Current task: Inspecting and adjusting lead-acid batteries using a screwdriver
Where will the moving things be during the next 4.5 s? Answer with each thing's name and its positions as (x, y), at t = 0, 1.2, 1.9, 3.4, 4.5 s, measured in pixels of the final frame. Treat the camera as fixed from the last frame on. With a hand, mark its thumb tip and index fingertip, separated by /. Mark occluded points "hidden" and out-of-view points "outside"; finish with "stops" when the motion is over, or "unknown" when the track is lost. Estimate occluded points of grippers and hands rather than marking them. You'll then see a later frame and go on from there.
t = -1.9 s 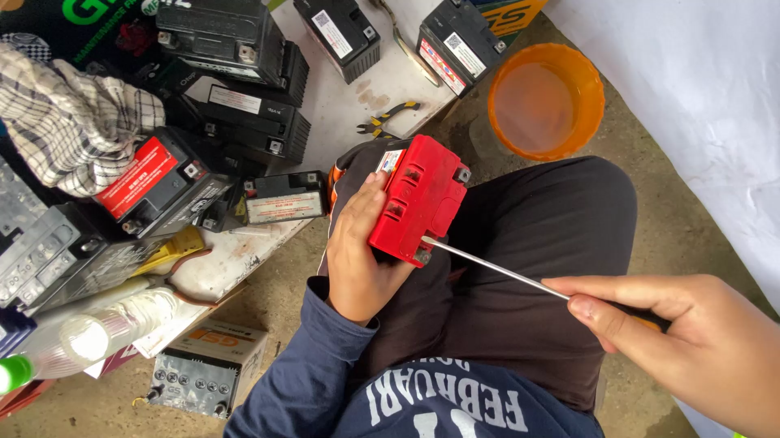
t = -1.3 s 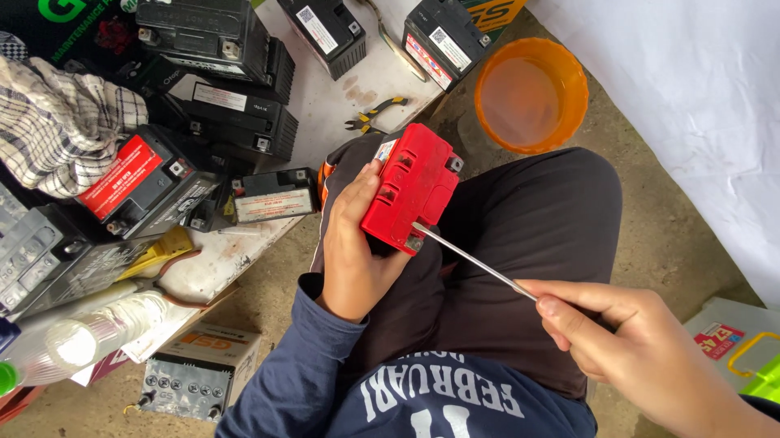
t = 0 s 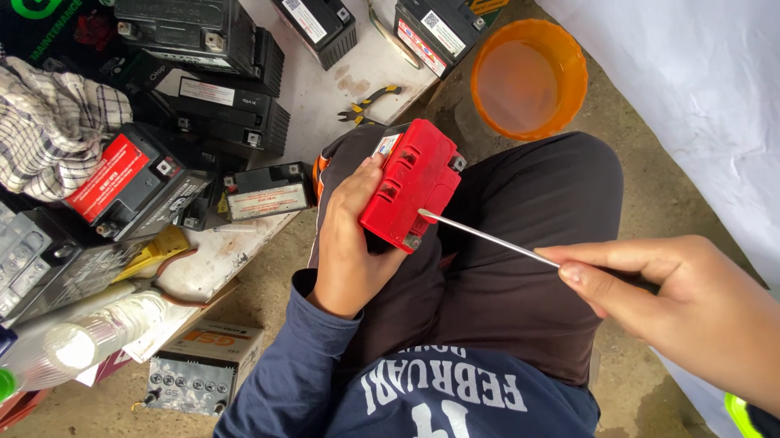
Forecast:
red-topped battery: (411, 185) (395, 177) (401, 181) (424, 193) (418, 182)
long screwdriver with black and orange handle: (542, 259) (521, 272) (534, 273) (535, 287) (498, 302)
left hand: (417, 228)/(376, 172) (409, 221)/(355, 167) (414, 224)/(363, 169) (420, 229)/(396, 175) (425, 217)/(385, 168)
right hand: (580, 287)/(543, 267) (551, 302)/(519, 273) (568, 302)/(533, 281) (565, 323)/(526, 285) (515, 332)/(483, 279)

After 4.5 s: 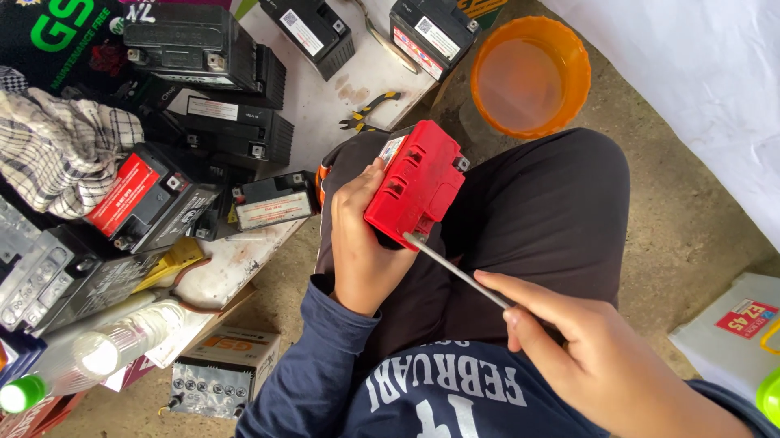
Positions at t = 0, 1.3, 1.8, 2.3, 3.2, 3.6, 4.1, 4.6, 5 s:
red-topped battery: (414, 185) (423, 187) (415, 174) (420, 175) (363, 206) (368, 206) (372, 210) (376, 209) (378, 207)
long screwdriver with black and orange handle: (500, 301) (507, 303) (492, 299) (549, 216) (513, 227) (528, 223) (549, 211) (566, 200) (574, 197)
left hand: (424, 219)/(379, 173) (425, 222)/(389, 175) (422, 214)/(376, 165) (426, 212)/(383, 160) (366, 250)/(330, 171) (355, 254)/(341, 172) (376, 257)/(356, 169) (395, 253)/(356, 174) (402, 252)/(360, 171)
right hand: (517, 330)/(483, 278) (528, 321)/(483, 293) (510, 317)/(474, 286) (569, 254)/(553, 203) (520, 250)/(503, 215) (532, 248)/(506, 212) (522, 222)/(496, 198) (493, 206)/(480, 189) (485, 215)/(455, 172)

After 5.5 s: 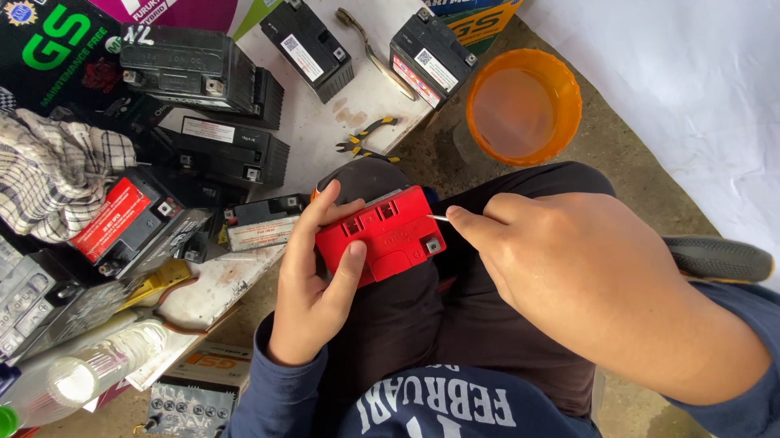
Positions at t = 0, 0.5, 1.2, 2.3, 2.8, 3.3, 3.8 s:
red-topped battery: (380, 236) (382, 236) (389, 239) (389, 236) (403, 243) (401, 247) (403, 250)
long screwdriver with black and orange handle: (585, 238) (587, 224) (585, 175) (578, 204) (590, 189) (578, 187) (579, 183)
left hand: (360, 251)/(334, 190) (363, 247)/(336, 191) (370, 249)/(347, 204) (369, 245)/(341, 202) (385, 250)/(358, 203) (382, 247)/(354, 197) (384, 246)/(356, 191)
right hand: (493, 252)/(459, 209) (494, 243)/(457, 207) (494, 227)/(499, 229) (497, 238)/(457, 206) (526, 234)/(473, 218) (510, 231)/(477, 229) (514, 235)/(475, 235)

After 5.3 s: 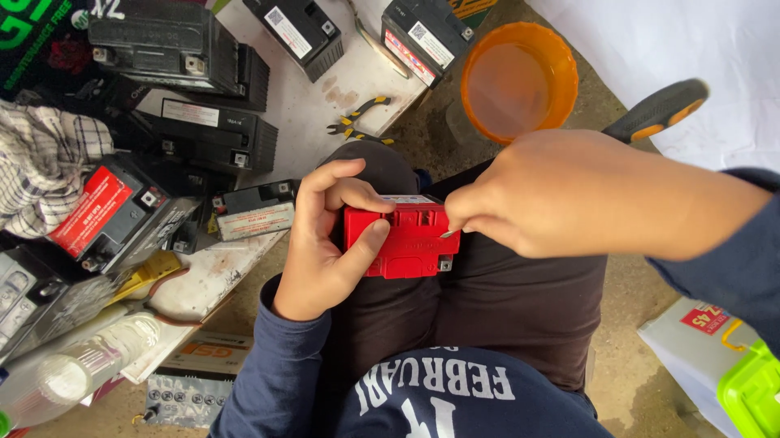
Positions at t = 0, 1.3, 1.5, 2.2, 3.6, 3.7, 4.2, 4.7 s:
red-topped battery: (401, 238) (401, 244) (405, 247) (400, 244) (402, 248) (388, 247) (392, 250) (372, 229)
long screwdriver with black and orange handle: (567, 164) (552, 181) (547, 174) (532, 187) (510, 207) (534, 208) (503, 260) (505, 286)
left hand: (379, 230)/(355, 164) (376, 222)/(371, 136) (384, 224)/(378, 136) (377, 217)/(378, 132) (371, 218)/(364, 124) (353, 218)/(340, 123) (345, 226)/(296, 193) (417, 262)/(314, 205)
right hand: (484, 223)/(475, 225) (480, 237)/(473, 241) (479, 241)/(474, 248) (470, 242)/(464, 244) (447, 218)/(449, 206) (485, 212)/(482, 194) (453, 239)/(438, 228) (458, 261)/(441, 228)

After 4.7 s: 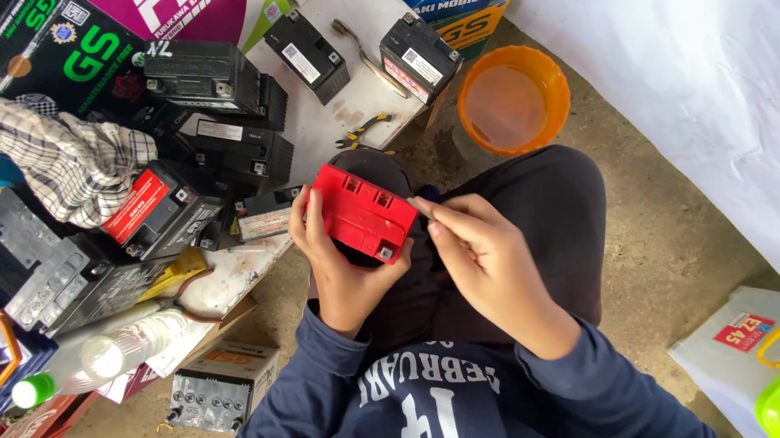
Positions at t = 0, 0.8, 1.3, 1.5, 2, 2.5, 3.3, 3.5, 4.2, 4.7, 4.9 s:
red-topped battery: (364, 214) (375, 211) (388, 216) (387, 218) (387, 215) (390, 215) (390, 218) (390, 217) (386, 214) (383, 206) (384, 204)
long screwdriver with black and orange handle: (475, 253) (517, 200) (510, 189) (497, 197) (489, 211) (486, 219) (486, 228) (486, 230) (516, 261) (500, 281) (490, 284)
left hand: (408, 246)/(315, 192) (397, 253)/(330, 177) (402, 265)/(333, 159) (399, 268)/(342, 156) (398, 266)/(346, 150) (393, 265)/(367, 163) (394, 267)/(367, 167) (394, 262)/(371, 165) (400, 260)/(357, 166) (412, 243)/(334, 174) (415, 236)/(332, 181)
right hand: (434, 233)/(419, 207) (458, 230)/(438, 225) (459, 240)/(433, 233) (445, 241)/(429, 235) (443, 241)/(436, 237) (444, 243)/(442, 240) (442, 251)/(440, 247) (445, 244)/(439, 245) (456, 268)/(448, 262) (455, 264)/(451, 250) (460, 266)/(447, 239)

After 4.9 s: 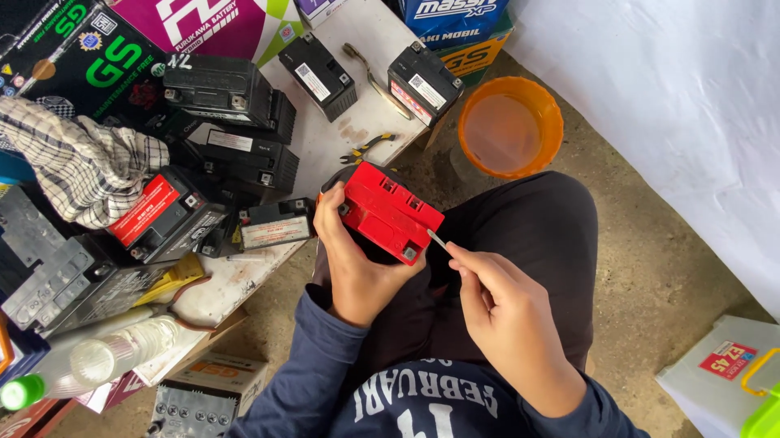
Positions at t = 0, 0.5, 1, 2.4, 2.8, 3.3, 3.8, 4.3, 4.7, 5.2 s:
red-topped battery: (390, 213) (401, 216) (399, 213) (392, 213) (386, 209) (371, 198) (382, 204) stops
long screwdriver with black and orange handle: (490, 292) (489, 261) (490, 249) (483, 264) (455, 212) (461, 238) (478, 240) (470, 235) stops
left hand: (418, 244)/(342, 189) (431, 249)/(358, 193) (428, 245)/(357, 190) (438, 254)/(347, 189) (400, 254)/(301, 167) (398, 229)/(326, 191) (402, 231)/(341, 189) stops
right hand: (462, 274)/(450, 248) (437, 253)/(442, 228) (447, 245)/(442, 223) (464, 247)/(462, 226) (444, 195)/(439, 175) (445, 229)/(442, 193) (460, 223)/(442, 206) (444, 215)/(431, 197) (450, 218)/(435, 202) (443, 215)/(434, 197)

